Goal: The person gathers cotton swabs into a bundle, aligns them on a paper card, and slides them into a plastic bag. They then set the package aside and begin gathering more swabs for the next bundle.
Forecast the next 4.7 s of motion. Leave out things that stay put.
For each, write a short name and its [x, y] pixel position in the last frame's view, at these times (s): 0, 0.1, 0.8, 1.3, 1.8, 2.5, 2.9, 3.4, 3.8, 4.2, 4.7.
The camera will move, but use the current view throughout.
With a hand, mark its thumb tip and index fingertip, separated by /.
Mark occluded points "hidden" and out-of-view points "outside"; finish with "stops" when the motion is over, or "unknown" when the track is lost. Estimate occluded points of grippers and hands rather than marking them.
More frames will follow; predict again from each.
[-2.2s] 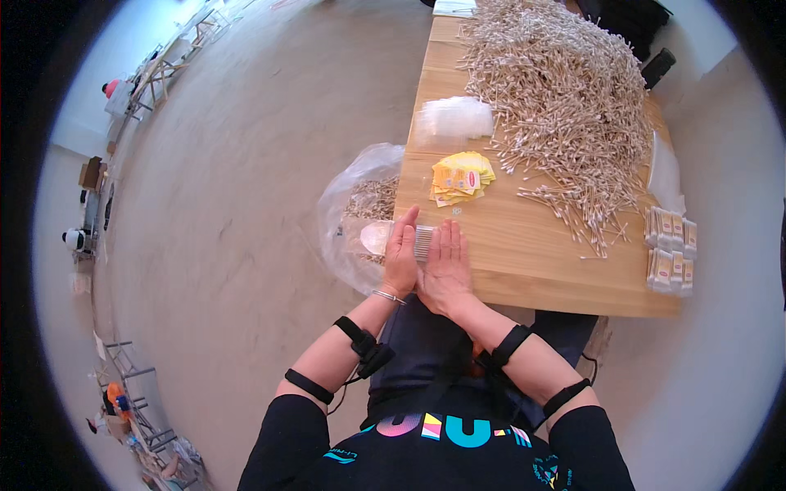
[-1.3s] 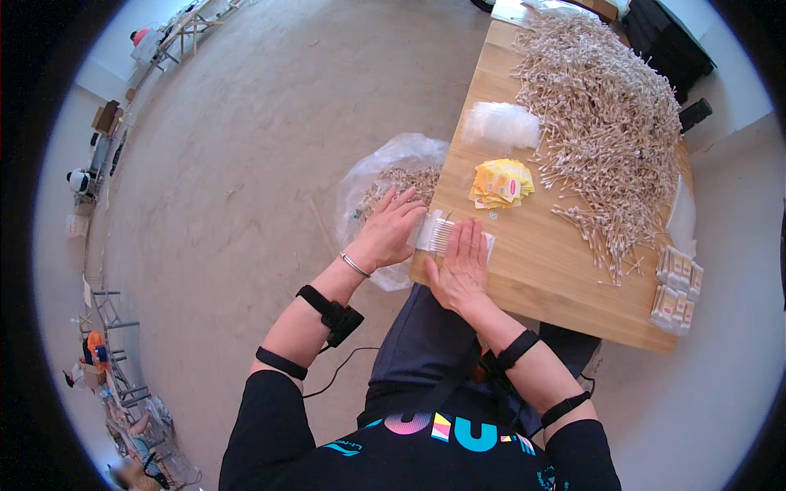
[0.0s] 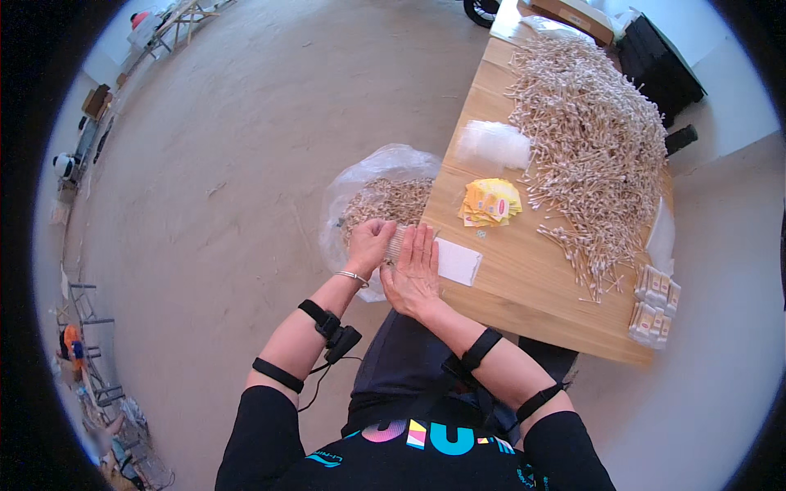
yellow paper label card: [494, 205] [494, 205] [492, 211] [426, 244] [412, 243] [400, 241] stops
left hand: [394, 224]/[395, 232] [395, 223]/[394, 233] [395, 224]/[392, 231] [398, 222]/[394, 231] [399, 222]/[395, 229] [495, 279]/[509, 261] [505, 272]/[507, 267] [505, 273]/[508, 268] [504, 277]/[511, 271] [501, 266]/[510, 241] [504, 271]/[507, 264]
right hand: [387, 266]/[416, 226] [427, 239]/[454, 211] [484, 219]/[486, 227] [433, 242]/[437, 248] [421, 242]/[430, 245] [516, 276]/[523, 257] [558, 265]/[561, 260] [524, 259]/[524, 250] [543, 255]/[550, 249] [524, 267]/[527, 261] [542, 263]/[543, 260]

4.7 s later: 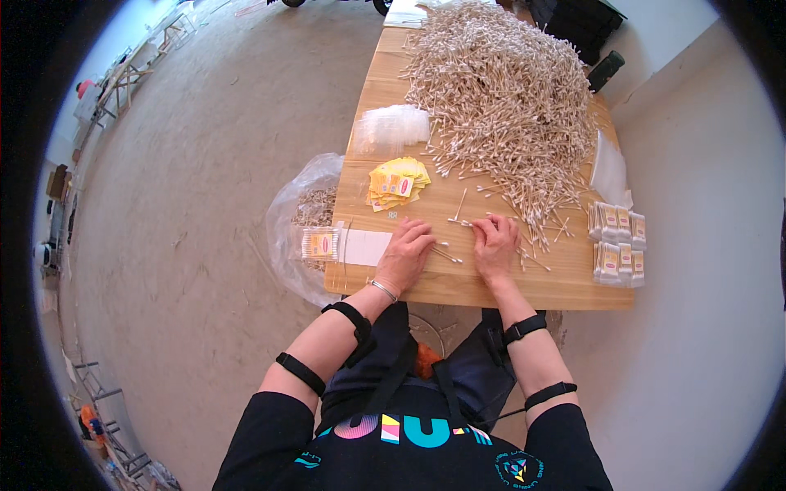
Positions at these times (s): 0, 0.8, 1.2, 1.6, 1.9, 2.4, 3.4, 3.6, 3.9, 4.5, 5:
bundle of cotton swabs: [434, 244] [446, 241] [443, 238] [441, 238] [446, 236] [447, 238] [434, 235] [424, 236] [419, 237] [426, 244] [423, 245]
left hand: [431, 246]/[432, 238] [439, 250]/[442, 234] [436, 252]/[436, 226] [436, 254]/[434, 222] [437, 253]/[442, 224] [437, 253]/[440, 225] [423, 244]/[426, 215] [411, 234]/[413, 211] [402, 224]/[406, 206] [398, 220]/[404, 207] [404, 228]/[410, 213]
right hand: [472, 229]/[473, 225] [477, 233]/[475, 227] [461, 231]/[457, 224] [474, 231]/[470, 219] [471, 234]/[467, 227] [473, 235]/[472, 231] [446, 233]/[453, 211] [427, 243]/[440, 212] [409, 264]/[434, 217] [429, 255]/[445, 220] [437, 237]/[442, 216]

